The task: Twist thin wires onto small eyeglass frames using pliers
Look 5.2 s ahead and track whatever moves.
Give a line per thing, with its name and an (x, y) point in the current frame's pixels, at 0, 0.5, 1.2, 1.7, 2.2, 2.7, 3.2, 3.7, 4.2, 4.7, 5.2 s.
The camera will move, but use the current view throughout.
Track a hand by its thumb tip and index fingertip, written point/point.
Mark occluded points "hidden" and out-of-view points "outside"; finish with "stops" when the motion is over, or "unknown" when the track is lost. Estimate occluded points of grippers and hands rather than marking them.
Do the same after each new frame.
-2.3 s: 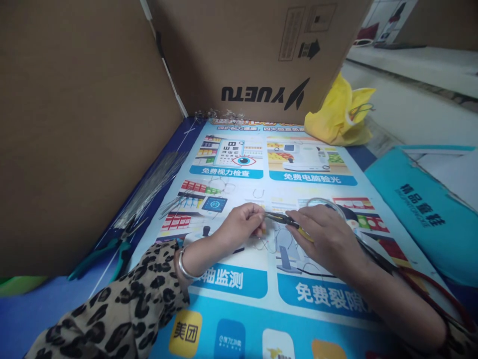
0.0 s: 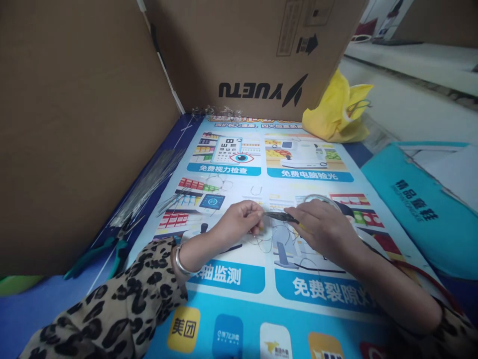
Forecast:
yellow-handled needle-nose pliers: (288, 217) (295, 211) (296, 214) (295, 217) (291, 220) (287, 222) stops
small wire eyeglass frame: (263, 225) (258, 216) (260, 213) (260, 210) (260, 212) (260, 215) (259, 218) (259, 218) (259, 216) stops
left hand: (266, 213)/(262, 217) (257, 205)/(254, 210) (259, 207)/(256, 211) (261, 206)/(259, 199) (265, 215)/(257, 212) (262, 219)/(260, 219) (261, 215)/(262, 225) (265, 213)/(263, 225) (262, 218)/(259, 223) (258, 220)/(257, 218) (258, 221)/(256, 217)
right hand: (293, 222)/(286, 212) (294, 216)/(292, 206) (294, 217)/(292, 210) (293, 220)/(287, 213) (290, 224)/(284, 218) (287, 226)/(281, 218) (285, 226)/(281, 216) (285, 226)/(281, 216) stops

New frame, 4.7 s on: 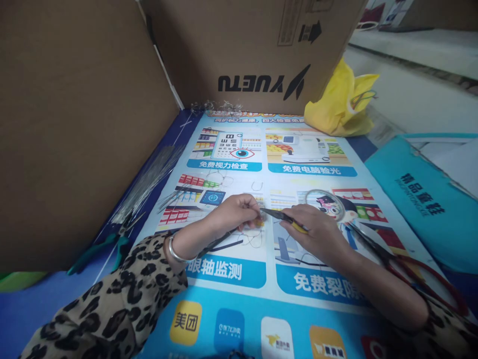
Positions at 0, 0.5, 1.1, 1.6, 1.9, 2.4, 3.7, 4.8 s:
left hand: (259, 216)/(258, 213) (258, 217)/(257, 213) (262, 210)/(254, 207) (262, 209)/(255, 206) (263, 209)/(255, 207) (263, 210)/(256, 207) (261, 213)/(257, 209) (261, 208)/(254, 204)
right hand: (284, 222)/(280, 214) (284, 222)/(279, 214) (285, 222)/(282, 215) (284, 223)/(283, 216) (283, 224)/(284, 220) (284, 225)/(286, 222) (283, 226)/(287, 225) (285, 222)/(288, 220)

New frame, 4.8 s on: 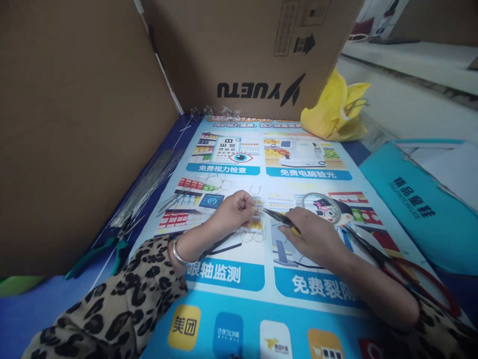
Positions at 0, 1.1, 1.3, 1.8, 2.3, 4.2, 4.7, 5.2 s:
yellow-handled needle-nose pliers: (285, 220) (302, 204) (305, 201) (300, 203) (296, 207) (273, 254) (276, 244) (284, 227)
short thin wire piece: hidden hidden hidden hidden hidden (248, 256) (251, 235) (265, 240)
left hand: (259, 211)/(252, 207) (254, 201)/(252, 204) (250, 198)/(251, 199) (248, 205)/(255, 196) (254, 212)/(258, 199) (243, 254)/(259, 262) (245, 241)/(250, 245) (260, 238)/(258, 237)

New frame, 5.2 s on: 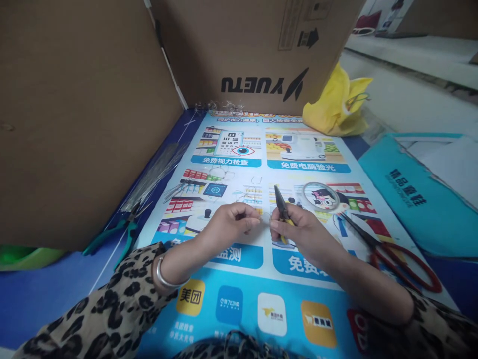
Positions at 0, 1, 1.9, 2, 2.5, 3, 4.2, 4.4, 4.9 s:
yellow-handled needle-nose pliers: (282, 210) (282, 206) (283, 207) (283, 208) (279, 211) (279, 213) (282, 211) (278, 214) (268, 218)
short thin wire piece: (264, 222) (264, 213) (255, 197) (252, 201) (255, 202) (256, 203) (257, 196) (255, 198) (250, 208)
left hand: (260, 220)/(258, 220) (262, 212)/(259, 216) (250, 184)/(246, 191) (251, 185)/(248, 192) (253, 190)/(251, 196) (254, 192)/(251, 198) (253, 188)/(250, 195) (253, 193)/(250, 196) (257, 196)/(254, 201)
right hand: (270, 221)/(275, 222) (270, 212)/(274, 214) (285, 209)/(284, 207) (287, 208)/(286, 206) (289, 209)/(281, 206) (288, 210)/(280, 206) (282, 212)/(280, 207) (284, 211)/(278, 205) (279, 215)/(270, 209)

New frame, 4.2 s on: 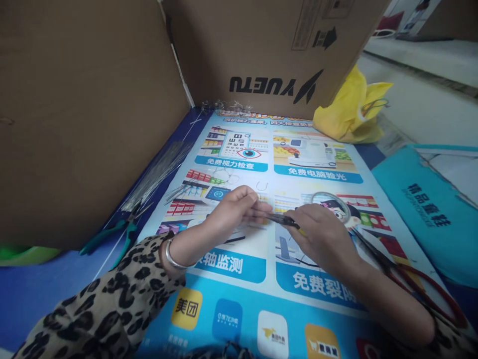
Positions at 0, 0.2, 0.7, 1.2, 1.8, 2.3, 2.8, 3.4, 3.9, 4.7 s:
yellow-handled needle-nose pliers: (288, 221) (284, 225) (273, 229) (272, 231) (272, 231) (272, 232) (270, 232) (274, 229) (278, 229) (296, 220)
short thin wire piece: (262, 204) (260, 207) (255, 218) (264, 214) (265, 215) (266, 216) (267, 218) (264, 215) (270, 212) (276, 221)
left hand: (259, 197)/(256, 203) (259, 201)/(256, 205) (263, 206)/(260, 210) (266, 207)/(261, 212) (266, 207)/(260, 212) (267, 207)/(260, 212) (266, 208)/(261, 214) (267, 205)/(262, 213) (265, 202)/(267, 210) (274, 220)/(271, 225)
right hand: (288, 223)/(287, 218) (290, 223)/(285, 216) (286, 227)/(276, 220) (285, 226)/(272, 220) (284, 226)/(273, 218) (283, 227)/(273, 219) (283, 228)/(273, 219) (284, 228)/(278, 223) (281, 232)/(278, 230) (283, 222)/(281, 228)

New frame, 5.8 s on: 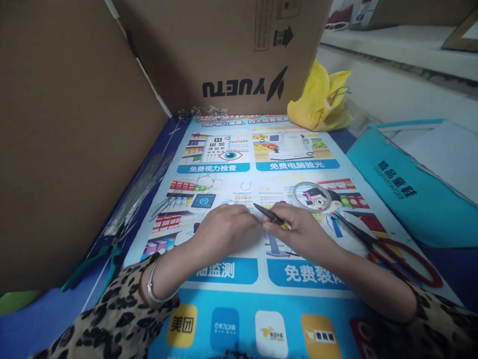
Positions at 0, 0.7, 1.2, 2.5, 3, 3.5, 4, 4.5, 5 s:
yellow-handled needle-nose pliers: (274, 217) (273, 215) (275, 210) (278, 203) (277, 203) (278, 201) (279, 200) (284, 200) (281, 203)
small wire eyeglass frame: (243, 197) (243, 197) (243, 197) hidden hidden (238, 205) (242, 204) (248, 209) (252, 214)
short thin wire piece: (261, 222) (257, 220) (258, 216) (259, 214) (259, 214) (261, 210) (262, 210) (266, 209) (263, 212)
left hand: (248, 226)/(258, 228) (249, 220)/(246, 229) (253, 215)/(251, 225) (257, 210)/(254, 217) (256, 208)/(254, 218) (231, 202)/(232, 204) (238, 205)/(237, 208) (247, 211)/(244, 211) (249, 218)/(249, 222)
right hand: (265, 224)/(271, 231) (263, 221)/(264, 226) (264, 217)/(265, 220) (263, 209)/(266, 214) (263, 209)/(266, 211) (264, 208)/(268, 211) (265, 207)/(269, 211) (269, 206)/(272, 208) (266, 209)/(270, 212)

